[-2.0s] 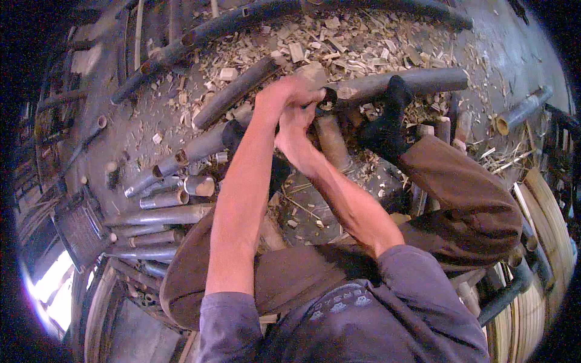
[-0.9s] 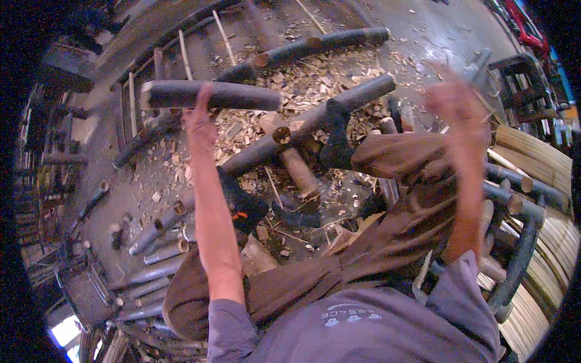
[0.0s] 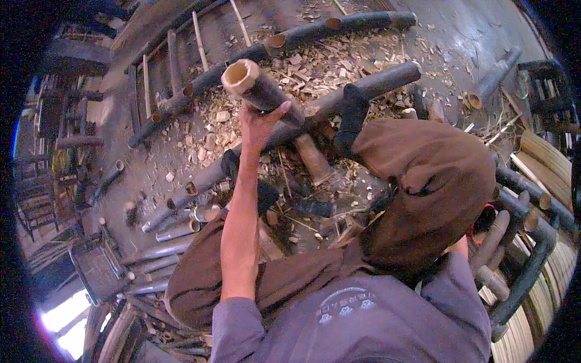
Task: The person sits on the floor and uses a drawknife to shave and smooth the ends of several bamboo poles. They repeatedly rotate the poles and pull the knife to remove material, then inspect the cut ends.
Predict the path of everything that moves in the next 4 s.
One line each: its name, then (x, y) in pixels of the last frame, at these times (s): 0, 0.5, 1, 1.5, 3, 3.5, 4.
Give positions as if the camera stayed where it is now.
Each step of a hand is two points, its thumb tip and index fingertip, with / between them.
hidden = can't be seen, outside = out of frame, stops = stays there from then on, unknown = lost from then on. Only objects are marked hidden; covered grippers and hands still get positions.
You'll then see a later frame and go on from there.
curved wooden club mallet: hidden outside (180, 11) outside (244, 56) (430, 72) (434, 97)
left hand: (285, 105)/(271, 97) (275, 97)/(256, 85) (297, 93)/(278, 79) (288, 99)/(271, 86) (289, 104)/(274, 88) (288, 104)/(271, 90) (291, 112)/(277, 101)

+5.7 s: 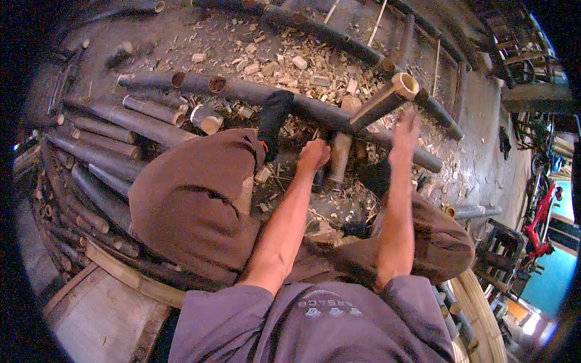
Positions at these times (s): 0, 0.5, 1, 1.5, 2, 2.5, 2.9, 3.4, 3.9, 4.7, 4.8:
short dark bamboo tube: (383, 104) (353, 169) (353, 171) (350, 170) (358, 171) (400, 183) (390, 42) hidden hidden (240, 19) (240, 19)
long bamboo pole with holes: (300, 104) (300, 104) (300, 104) (300, 104) (300, 104) (300, 104) (300, 104) (300, 104) (300, 104) (316, 117) (314, 115)
curved knife with black handle: (320, 174) (320, 174) (320, 174) (320, 174) (320, 174) (320, 174) (320, 174) (299, 158) (346, 164) (353, 145) (347, 142)
left hand: (331, 144)/(322, 146) (361, 142)/(364, 152) (358, 134)/(360, 143) (356, 132)/(360, 144) (358, 136)/(361, 147) (428, 153)/(422, 143) (367, 63)/(376, 34) (173, 172)/(173, 151) (303, 81)/(309, 63) (318, 130)/(330, 109) (316, 127)/(328, 105)
right hand: (402, 111)/(400, 108) (363, 189)/(365, 172) (352, 180)/(349, 183) (354, 180)/(352, 180) (362, 186)/(357, 185) (392, 220)/(386, 215) (355, 162)/(358, 149) (283, 184)/(286, 169) (342, 169)/(362, 152) (355, 141)/(349, 144) (351, 138)/(346, 140)

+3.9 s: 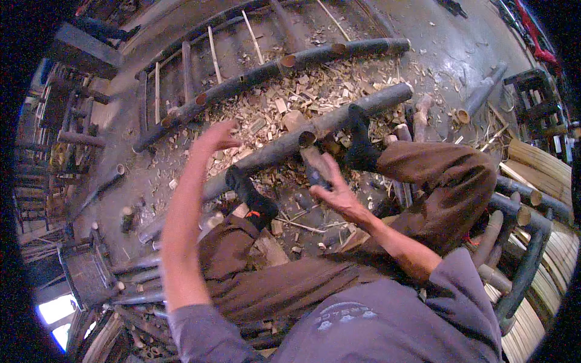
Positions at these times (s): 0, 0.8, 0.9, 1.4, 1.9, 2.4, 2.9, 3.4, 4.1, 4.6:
long bamboo pole with holes: (277, 151) (289, 145) (286, 146) (285, 148) (287, 144) (291, 142) (289, 148) (289, 144) (289, 145) (286, 149)
curved knife with black handle: (317, 177) (319, 148) (312, 149) (321, 148) (309, 166) (303, 154) (321, 151) (326, 145) (304, 167) (322, 138)
left hand: (241, 144)/(235, 125) (294, 159)/(290, 134) (290, 157)/(285, 133) (294, 160)/(285, 135) (303, 141)/(287, 134) (308, 136)/(292, 133) (319, 139)/(287, 130) (295, 157)/(286, 133) (306, 155)/(285, 132) (299, 161)/(283, 134)
right hand: (317, 183)/(321, 156) (316, 148)/(319, 150) (312, 148)/(316, 150) (322, 151)/(322, 154) (308, 155)/(308, 160) (308, 146)/(304, 153) (320, 148)/(324, 158) (319, 148)/(329, 142) (301, 165)/(300, 171) (320, 151)/(335, 142)

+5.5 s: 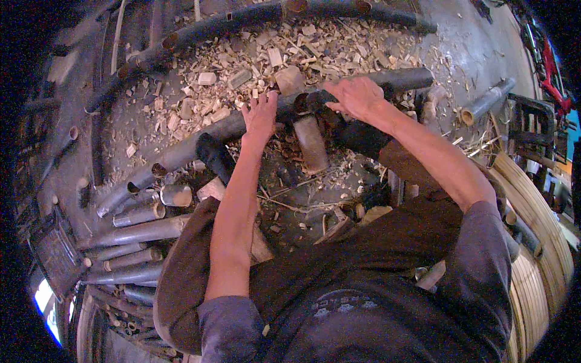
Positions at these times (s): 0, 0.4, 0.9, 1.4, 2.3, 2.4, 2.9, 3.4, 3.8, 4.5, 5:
long bamboo pole with holes: (272, 111) (271, 109) (273, 106) (208, 148) (245, 121) (240, 123) (243, 126) (224, 137) (194, 155) (181, 159) (239, 134)
curved knife with black handle: (325, 96) (326, 109) (303, 129) (302, 123) (307, 190) stops
left hand: (275, 119)/(272, 95) (272, 123)/(269, 92) (278, 121)/(273, 88) (279, 118)/(275, 98) (232, 136)/(229, 108) (226, 138)/(223, 112) (277, 121)/(270, 85) (279, 104)/(278, 92) (292, 104)/(291, 93) (297, 99)/(292, 88) (141, 178)/(142, 174)
right hand: (331, 105)/(334, 88) (324, 114)/(331, 97) (300, 127)/(309, 121) (307, 110)/(305, 120) (303, 174)/(313, 166) (313, 160)/(326, 144) (302, 162)/(324, 134) (311, 158)/(323, 141) (316, 157)/(325, 142) (313, 159)/(327, 134) (314, 163)/(331, 139)

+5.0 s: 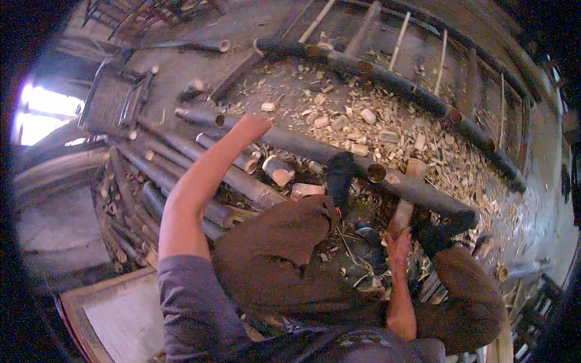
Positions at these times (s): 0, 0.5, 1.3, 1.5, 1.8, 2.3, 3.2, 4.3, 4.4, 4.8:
curved knife with black handle: (373, 245) (373, 245) (373, 245) (373, 245) (376, 244) (377, 241) (457, 248) (514, 266) (522, 284) hidden
short bamboo tube with pale stripe: (231, 156) (217, 150) (457, 142) (482, 139) (423, 108) (446, 132) (456, 164) (405, 135) (391, 138) (396, 126)
left hand: (259, 132)/(261, 131) (235, 156)/(232, 149) (417, 13)/(419, 9) (468, 140)/(459, 119) (431, 109)/(418, 87) (449, 91)/(441, 83) (464, 157)/(461, 148) (412, 150)/(408, 124) (410, 156)/(407, 132) (409, 181)/(410, 173)
right hand: (387, 234)/(410, 226) (385, 234)/(405, 227) (394, 202)/(419, 170) (443, 189)/(476, 176) (374, 255)/(382, 247) (377, 260)/(392, 242) (448, 247)/(451, 244) (504, 268)/(514, 264) (512, 295)/(524, 282) (492, 310)/(500, 300)

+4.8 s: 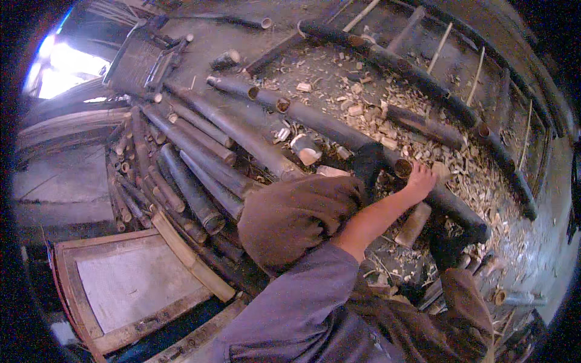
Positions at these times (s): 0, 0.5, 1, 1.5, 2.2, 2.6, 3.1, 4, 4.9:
long bamboo pole with holes: (350, 138) (347, 135) (347, 136) (373, 144) (374, 124) (353, 135) stops
curved knife with black handle: hidden hidden hidden (479, 359) (424, 352) (489, 341) (543, 158) (443, 190) (475, 225)
left hand: (429, 181)/(431, 174) (427, 180)/(433, 172) (422, 181)/(427, 174) (407, 169)/(414, 159) (395, 163)/(412, 147) (500, 253)/(523, 237) (512, 138)/(517, 119) (438, 184)/(444, 180) (468, 248)/(476, 228)
right hand: (490, 323)/(498, 317) (482, 332)/(491, 327) (467, 353)/(477, 349) outside (417, 349)/(425, 349) (482, 347)/(486, 350) (494, 295)/(492, 287) (525, 329)/(524, 320) (524, 318)/(520, 310)

